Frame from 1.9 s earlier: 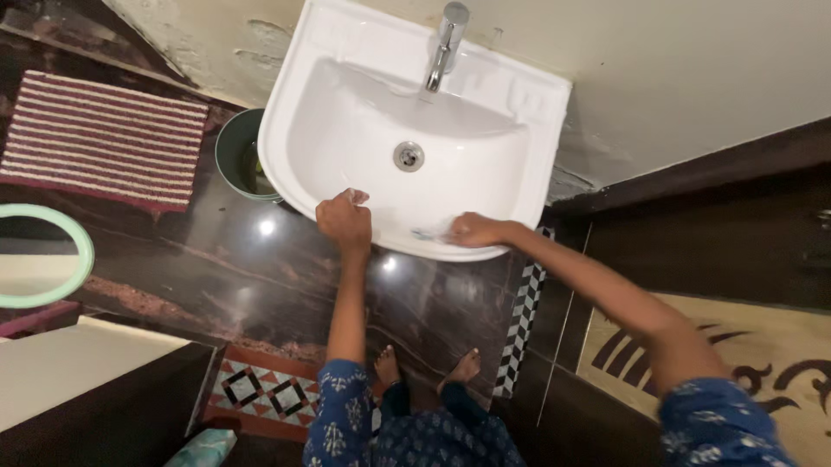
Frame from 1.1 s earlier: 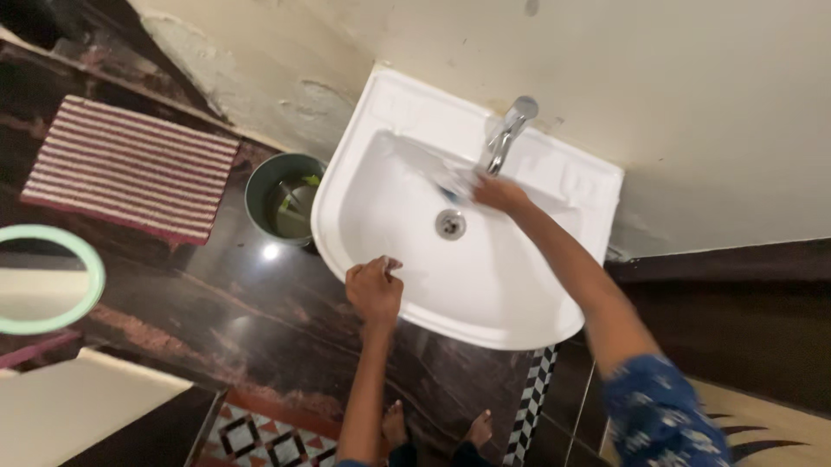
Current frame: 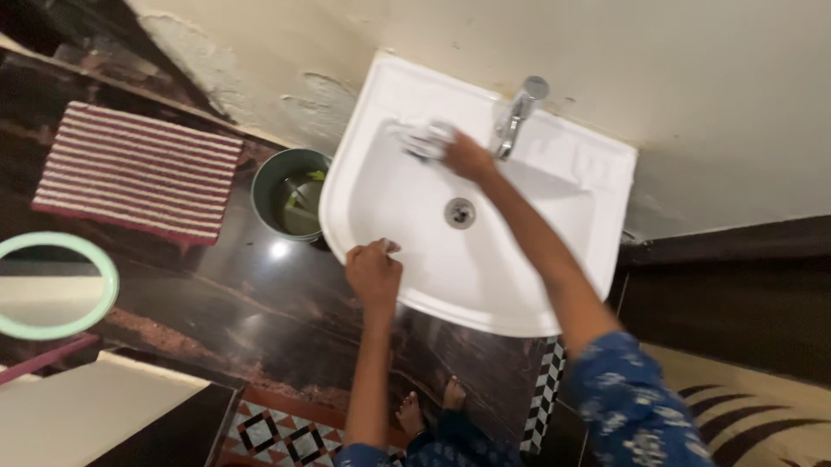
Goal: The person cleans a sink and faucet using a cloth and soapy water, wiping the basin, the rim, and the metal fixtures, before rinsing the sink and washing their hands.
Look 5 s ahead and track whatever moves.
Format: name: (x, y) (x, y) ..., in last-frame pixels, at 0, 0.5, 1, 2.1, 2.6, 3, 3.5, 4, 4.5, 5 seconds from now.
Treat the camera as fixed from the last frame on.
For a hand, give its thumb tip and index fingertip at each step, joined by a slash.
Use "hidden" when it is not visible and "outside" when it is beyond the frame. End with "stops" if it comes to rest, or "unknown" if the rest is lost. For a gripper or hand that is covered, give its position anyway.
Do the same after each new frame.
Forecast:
soapy blue scrubbing cloth: (422, 144) (534, 179) (530, 141) (519, 155) (467, 132) (391, 118) (470, 129) (387, 132) (521, 201) (502, 153)
left hand: (386, 257)/(395, 248) (381, 259)/(390, 249) (374, 258)/(385, 247) (355, 218)/(369, 218) (355, 212)/(367, 213) (354, 210)/(363, 209) (352, 208)/(360, 208) (355, 202)/(354, 170) (358, 213)/(350, 187) (360, 214)/(351, 188)
right hand: (448, 166)/(449, 159) (537, 195)/(539, 189) (512, 166)/(516, 170) (496, 179)/(503, 181) (447, 140)/(453, 154) (363, 125)/(374, 140) (445, 136)/(452, 154) (362, 140)/(374, 156) (532, 201)/(532, 202) (491, 155)/(504, 160)

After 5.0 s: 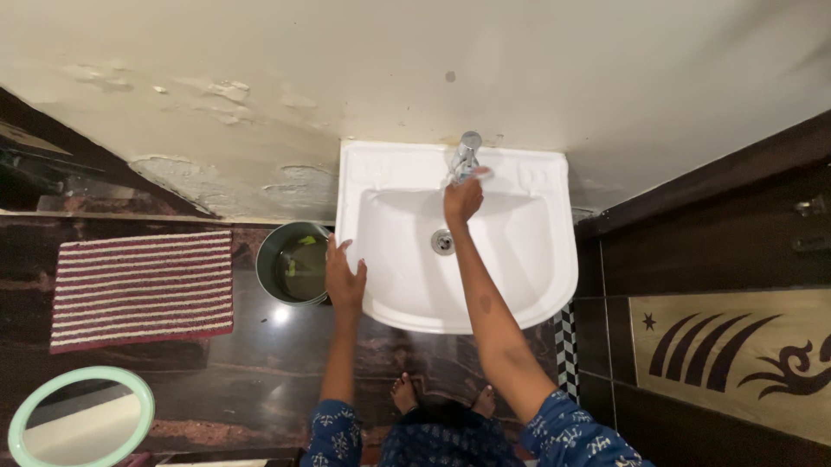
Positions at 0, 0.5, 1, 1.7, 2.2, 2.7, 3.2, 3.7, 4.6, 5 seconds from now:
soapy blue scrubbing cloth: (462, 175) (465, 173) (461, 174) (452, 184) (455, 183) (455, 183) (452, 190) (448, 182) (446, 196) (469, 184)
left hand: (362, 260)/(348, 241) (362, 259)/(349, 240) (363, 261)/(350, 243) (362, 262)/(346, 245) (362, 256)/(344, 242) (364, 264)/(346, 251) (362, 251)/(345, 240) (363, 257)/(344, 244) (363, 271)/(343, 260) (366, 273)/(345, 262)
right hand: (453, 179)/(465, 180) (452, 173)/(453, 181) (457, 179)/(463, 181) (448, 172)/(453, 177) (449, 165)/(449, 169) (452, 191)/(460, 190) (445, 178)/(448, 180) (446, 168)/(453, 169) (444, 171)/(443, 173) (446, 191)/(461, 176)

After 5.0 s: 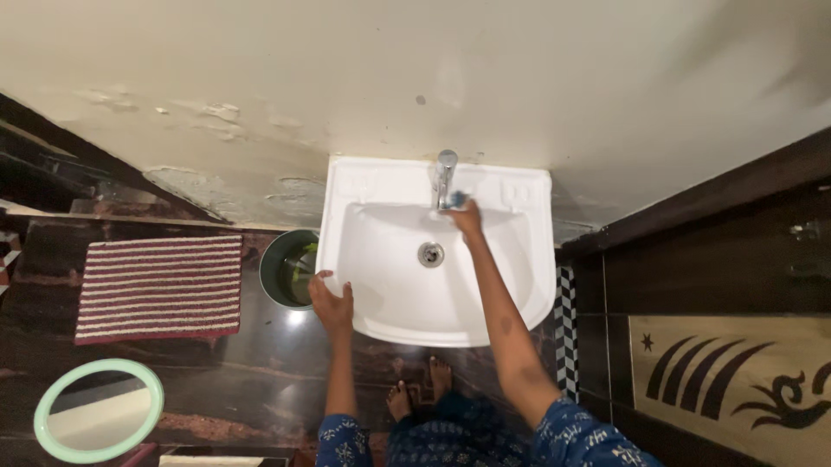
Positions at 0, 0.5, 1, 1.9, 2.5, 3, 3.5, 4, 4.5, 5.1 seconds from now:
soapy blue scrubbing cloth: (457, 201) (451, 156) (444, 152) (434, 186) (450, 180) (447, 210) (439, 203) (442, 203) (451, 198) (438, 213)
right hand: (434, 207)/(450, 192) (451, 138)/(441, 150) (432, 149)/(433, 159) (431, 207)/(434, 201) (438, 179)/(446, 182) (441, 198)/(441, 206) (430, 186)/(433, 186) (433, 193)/(430, 196) (449, 200)/(458, 199) (434, 209)/(443, 211)

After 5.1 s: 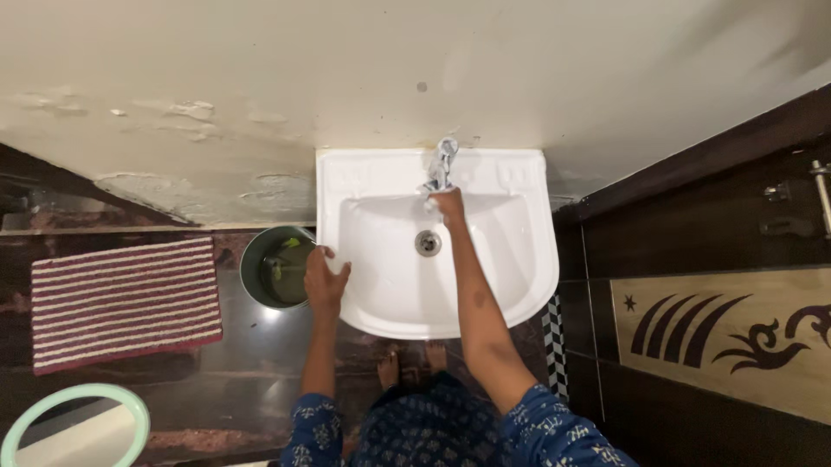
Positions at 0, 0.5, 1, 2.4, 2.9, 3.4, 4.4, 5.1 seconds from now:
soapy blue scrubbing cloth: (432, 195) (435, 187) (478, 214) (452, 151) (452, 162) (451, 153) (429, 157) (510, 202)
left hand: (349, 266)/(329, 257) (352, 264)/(333, 255) (353, 261)/(334, 250) (354, 255)/(331, 246) (354, 255)/(331, 246) (354, 254)/(331, 246) (353, 248)/(332, 241) (354, 261)/(333, 242)
right hand: (429, 191)/(437, 192) (441, 171)/(445, 173) (468, 201)/(475, 195) (443, 174)/(441, 160) (436, 163)/(449, 153) (444, 175)/(441, 159) (433, 166)/(428, 161) (503, 208)/(502, 196)

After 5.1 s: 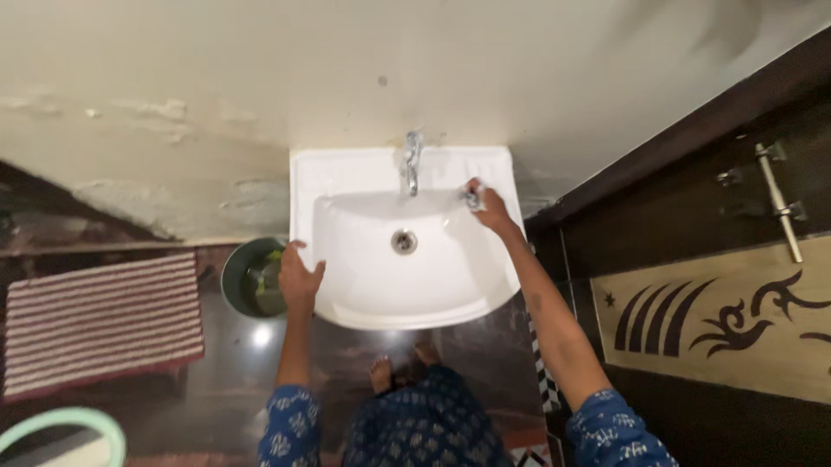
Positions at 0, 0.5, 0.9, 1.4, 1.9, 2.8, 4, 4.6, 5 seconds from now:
soapy blue scrubbing cloth: (473, 197) (483, 161) (442, 172) (503, 180) (495, 162) (488, 175) (477, 169) (480, 189) (498, 167)
left hand: (323, 262)/(300, 245) (321, 259)/(299, 243) (323, 254)/(301, 239) (325, 249)/(300, 231) (325, 245)/(298, 229) (322, 267)/(293, 236) (327, 229)/(297, 183) (325, 242)/(296, 199) (331, 240)/(302, 201)
right hand: (467, 204)/(465, 192) (469, 161)/(477, 167) (417, 182)/(431, 184) (483, 180)/(494, 159) (462, 161)/(475, 167) (475, 187)/(480, 161) (462, 176)/(472, 173) (469, 212)/(473, 202) (482, 169)/(497, 149)

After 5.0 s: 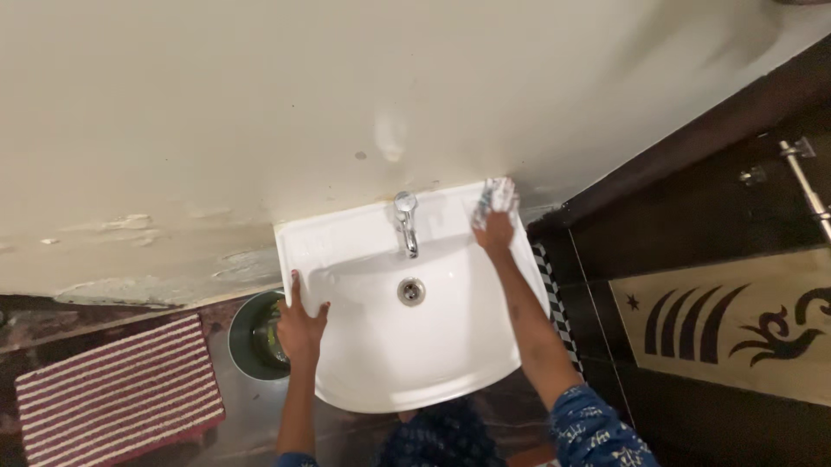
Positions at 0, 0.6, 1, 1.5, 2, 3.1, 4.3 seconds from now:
soapy blue scrubbing cloth: (495, 198) (432, 228) (495, 215) (496, 187) (499, 186) (416, 220) (522, 258)
left hand: (328, 304)/(292, 269) (322, 309)/(287, 271) (322, 331)/(284, 297) (326, 333)/(287, 298) (322, 330)/(284, 295) (322, 332)/(286, 294) (322, 326)/(289, 287)
right hand: (478, 202)/(491, 179) (426, 258)/(425, 249) (491, 234)/(492, 219) (480, 201)/(495, 198) (488, 205)/(496, 196) (411, 252)/(407, 227) (516, 270)/(524, 264)

